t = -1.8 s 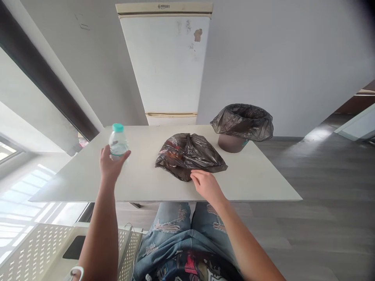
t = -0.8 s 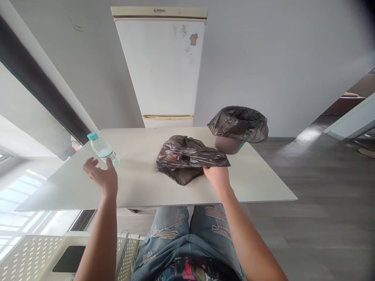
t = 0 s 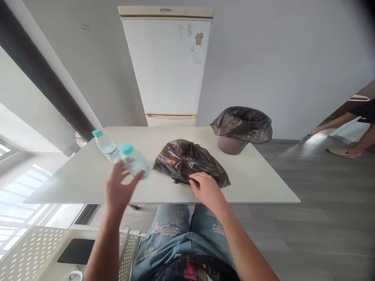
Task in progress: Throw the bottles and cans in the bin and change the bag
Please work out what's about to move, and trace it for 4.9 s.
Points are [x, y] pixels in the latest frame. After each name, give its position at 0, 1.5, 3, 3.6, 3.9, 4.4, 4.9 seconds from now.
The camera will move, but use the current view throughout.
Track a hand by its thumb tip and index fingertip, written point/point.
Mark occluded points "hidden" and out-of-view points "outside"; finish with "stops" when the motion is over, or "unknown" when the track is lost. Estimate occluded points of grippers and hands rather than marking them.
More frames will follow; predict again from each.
clear plastic bottle with teal cap: [134, 162] [91, 163] stops
orange soda can: hidden [186, 162] [138, 151] stops
orange soda can: hidden hidden hidden hidden [183, 162] [186, 203] [129, 168]
black plastic trash bag: [189, 162] [194, 158] [192, 160] [191, 157] [191, 161] [193, 167] [199, 173]
left hand: [143, 172]/[130, 162] [176, 173]/[174, 171] [170, 165]/[168, 156] [164, 164]/[163, 165] [161, 162]/[160, 162] [162, 164]/[163, 164] [167, 170]/[170, 168]
right hand: [194, 179]/[188, 179] [185, 165]/[187, 150] [195, 167]/[190, 167] [180, 160]/[174, 157] [179, 163]/[180, 160] [189, 188]/[184, 180] [121, 169]/[130, 159]

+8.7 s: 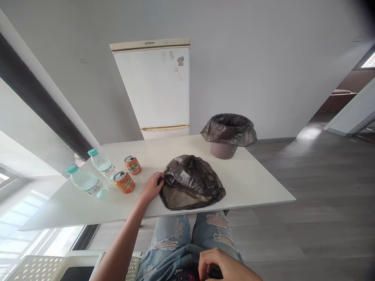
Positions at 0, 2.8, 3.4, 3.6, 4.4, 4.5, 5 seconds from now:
black plastic trash bag: [192, 183] [192, 181] [187, 182] [190, 185] [175, 220] [176, 220] [190, 204]
left hand: [162, 181]/[164, 179] [164, 179]/[165, 174] [159, 178]/[161, 176] [155, 175]/[157, 174] [155, 179]/[154, 176] [156, 179]/[154, 176] [154, 174]/[155, 172]
right hand: outside [258, 183]/[262, 185] [215, 187]/[213, 182] [226, 178]/[225, 181] [208, 183]/[207, 187] [198, 197]/[199, 195] [235, 169]/[236, 175]

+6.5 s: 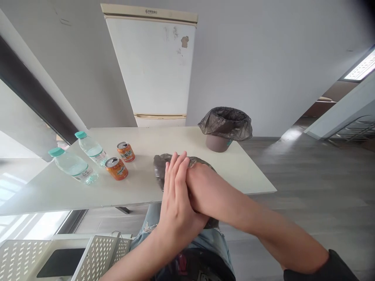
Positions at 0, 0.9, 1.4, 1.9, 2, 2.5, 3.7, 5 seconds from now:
black plastic trash bag: [185, 176] [186, 157] [182, 160] [184, 162] [192, 161] [193, 162] [187, 163] [189, 162]
left hand: [205, 192]/[190, 159] [159, 165]/[169, 156] [168, 169]/[173, 151] [188, 166]/[192, 162] [179, 164]/[182, 160] [171, 167]/[171, 161] [179, 158]/[179, 148] [168, 160]/[168, 152]
right hand: [184, 184]/[180, 187] [225, 149]/[230, 154] [219, 158]/[223, 162] [224, 159]/[227, 163] [229, 158]/[232, 163] [233, 157]/[231, 161] [211, 160]/[209, 153] [212, 159]/[216, 159]

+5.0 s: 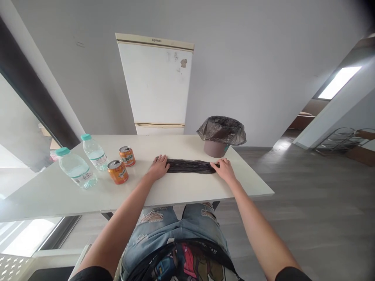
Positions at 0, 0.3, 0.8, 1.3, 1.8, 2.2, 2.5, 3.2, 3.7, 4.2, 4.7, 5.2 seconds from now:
black plastic trash bag: [189, 166] [192, 164] [185, 160] [175, 167] [172, 168] [177, 165] [177, 165] [185, 163] [184, 162] [176, 168] stops
left hand: [169, 164]/[168, 158] [171, 164]/[170, 159] [169, 160]/[170, 157] [165, 162]/[169, 154] [165, 165]/[169, 157] [176, 162]/[177, 155] [179, 169]/[178, 160] [177, 166]/[179, 163] [176, 166]/[179, 166] [169, 158]/[174, 155] [172, 163]/[175, 159] [176, 172]/[177, 173]
right hand: [211, 163]/[214, 163] [217, 155]/[216, 159] [201, 149]/[204, 142] [170, 164]/[172, 154] [176, 165]/[175, 158] [189, 156]/[188, 153] [187, 158]/[189, 161] [206, 150]/[198, 154] [189, 159]/[190, 155] [178, 175]/[171, 165] [173, 175]/[170, 166] [188, 171]/[180, 172]

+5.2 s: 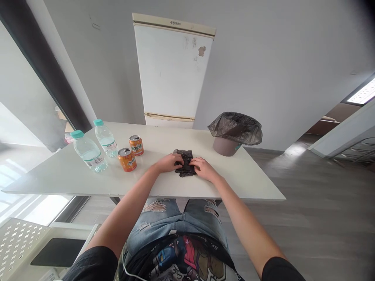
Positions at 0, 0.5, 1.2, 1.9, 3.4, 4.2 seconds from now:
black plastic trash bag: [185, 162] [185, 177] [188, 178] [186, 168] [182, 165] [240, 165]
left hand: [183, 165]/[184, 167] [178, 204]/[185, 183] [179, 182]/[183, 183] [189, 174]/[194, 167] [175, 150]/[177, 157] [181, 178]/[170, 175]
right hand: [195, 167]/[187, 167] [192, 201]/[187, 181] [196, 183]/[192, 183] [192, 171]/[187, 163] [181, 168]/[180, 160] [235, 161]/[241, 157]

